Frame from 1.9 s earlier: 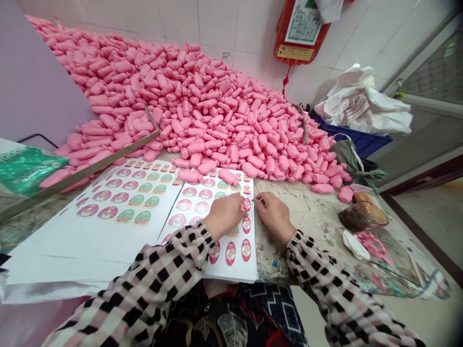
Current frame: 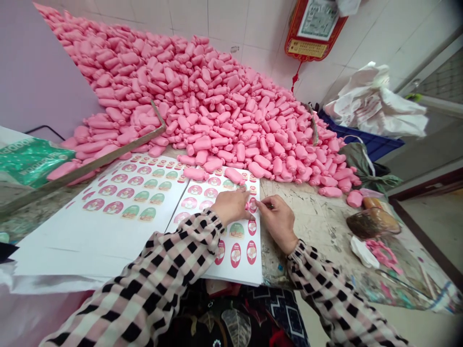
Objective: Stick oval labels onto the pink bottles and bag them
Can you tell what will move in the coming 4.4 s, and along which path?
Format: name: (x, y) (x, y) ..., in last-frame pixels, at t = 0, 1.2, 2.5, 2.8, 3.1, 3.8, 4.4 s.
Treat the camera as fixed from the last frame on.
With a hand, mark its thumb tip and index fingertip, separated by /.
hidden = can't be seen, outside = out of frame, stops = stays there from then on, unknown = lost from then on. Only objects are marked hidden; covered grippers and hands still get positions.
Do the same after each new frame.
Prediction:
pink plastic bottle: (248, 205) (236, 213) hidden hidden hidden hidden hidden
pink plastic bottle: (234, 176) (234, 176) (237, 182) (234, 250) (229, 233) (246, 245) (248, 250)
pink oval label: (252, 204) (238, 213) hidden hidden hidden hidden hidden
small thin metal blade: hidden hidden (247, 183) (254, 195) (263, 210) (260, 223) (259, 224)
left hand: (254, 219)/(253, 195) (229, 185)/(248, 195) (82, 283)/(88, 270) (238, 266)/(238, 228) (236, 244)/(234, 229) (245, 252)/(253, 226) (248, 257)/(257, 231)
right hand: (259, 201)/(262, 206) (246, 209)/(247, 213) (238, 186)/(244, 184) (237, 241)/(245, 240) (265, 212)/(262, 214) (264, 222)/(263, 225) (264, 223)/(262, 225)

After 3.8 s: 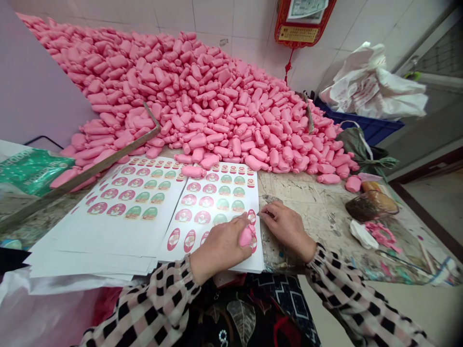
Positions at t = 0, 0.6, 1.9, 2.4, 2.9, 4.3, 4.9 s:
pink plastic bottle: (246, 235) (247, 240) (250, 246) (249, 247) (228, 236) (231, 234) (238, 242)
pink oval label: (252, 217) (252, 217) (252, 218) (256, 212) (243, 222) (235, 231) (239, 239)
small thin metal blade: (259, 214) (258, 215) hidden hidden hidden hidden (248, 222)
left hand: (246, 243)/(252, 218) (248, 246)/(256, 222) (253, 254)/(264, 233) (251, 254)/(262, 233) (231, 213)/(235, 211) (227, 209)/(237, 202) (247, 249)/(238, 208)
right hand: (262, 213)/(262, 216) (262, 214)/(262, 216) (258, 214)/(262, 220) (262, 210)/(266, 215) (251, 222)/(255, 225) (243, 228)/(248, 233) (242, 228)/(247, 216)

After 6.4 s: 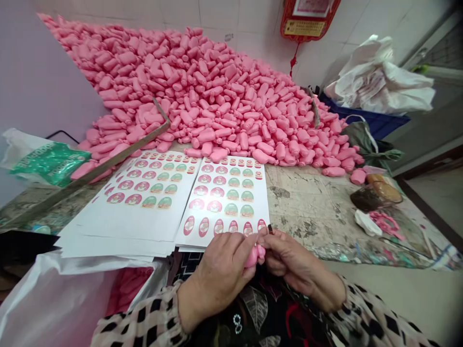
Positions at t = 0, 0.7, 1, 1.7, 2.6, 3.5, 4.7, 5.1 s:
pink plastic bottle: (254, 255) (262, 258) (261, 259) (261, 259) (237, 234) (239, 235) hidden hidden
pink plastic bottle: (218, 154) (218, 154) (218, 154) (218, 154) (218, 154) (218, 154) (216, 157) (246, 254)
pink oval label: (262, 227) (262, 227) (262, 227) (262, 229) (262, 222) (242, 232) hidden hidden
small thin metal blade: (270, 228) (270, 224) (270, 224) hidden hidden hidden hidden (262, 248)
left hand: (251, 261)/(260, 237) (252, 260)/(267, 242) (252, 261)/(269, 242) (260, 263)/(274, 241) (230, 208)/(250, 215) (257, 239)/(251, 217) (113, 283)/(122, 257) (257, 277)/(261, 247)
right hand: (257, 237)/(261, 244) (275, 225)/(273, 227) (275, 225)/(273, 227) (270, 226)/(273, 231) (269, 221)/(272, 224) (253, 233)/(254, 236) (224, 165)/(219, 159) (256, 270)/(243, 261)

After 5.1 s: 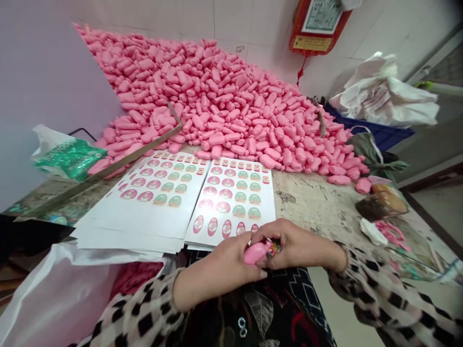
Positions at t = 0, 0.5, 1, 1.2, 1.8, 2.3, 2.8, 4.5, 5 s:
pink plastic bottle: (256, 253) (260, 261) (256, 264) (257, 264) (259, 264) (258, 264) (241, 236) hidden hidden
pink plastic bottle: (268, 161) (268, 161) (268, 161) (268, 161) (268, 161) (268, 161) (268, 161) (265, 161) (244, 208)
small thin metal blade: (272, 247) (267, 229) (264, 229) (264, 232) hidden hidden hidden hidden (263, 208)
left hand: (267, 275)/(270, 247) (255, 262)/(262, 246) (247, 265)/(261, 244) (248, 265)/(262, 244) (246, 261)/(265, 237) (247, 264)/(265, 242) (232, 206)/(247, 215) unknown
right hand: (266, 267)/(253, 259) (271, 231)/(267, 230) (269, 231)/(267, 233) (269, 232)/(266, 234) (263, 230)/(267, 236) (265, 223)/(270, 229) (259, 233)/(263, 234) (265, 165)/(270, 158) (255, 208)/(248, 225)

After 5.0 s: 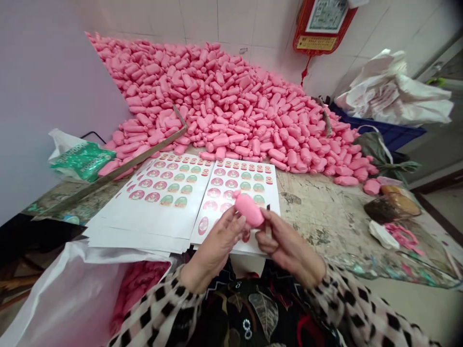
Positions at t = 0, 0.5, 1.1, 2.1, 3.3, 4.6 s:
pink plastic bottle: (249, 209) (249, 256) (250, 261) (252, 264) (249, 227) hidden
small thin metal blade: (268, 209) (258, 227) (258, 227) hidden hidden hidden
left hand: (244, 216)/(246, 206) (247, 260)/(256, 241) (245, 262)/(257, 241) (248, 262)/(262, 239) (237, 199)/(258, 206) (154, 260)/(159, 241)
right hand: (260, 209)/(253, 226) (261, 230)/(258, 230) (262, 228)/(262, 229) (258, 220)/(261, 225) (256, 221)/(261, 226) (280, 166)/(286, 162)

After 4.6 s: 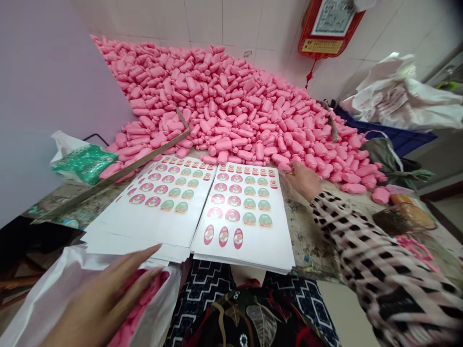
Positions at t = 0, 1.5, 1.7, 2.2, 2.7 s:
pink plastic bottle: (286, 168) (240, 279) (239, 278) (238, 279) (229, 288)
pink oval label: (238, 238) (238, 238) (238, 238) (238, 239) (250, 227)
left hand: (152, 273)/(158, 251) (231, 276)/(249, 250) (231, 275)/(249, 250) (231, 275)/(249, 246) (234, 280)/(244, 250)
right hand: (284, 173)/(291, 168) (250, 236)/(250, 238) (251, 234)/(251, 237) (245, 237)/(249, 241) (257, 224)/(262, 227)

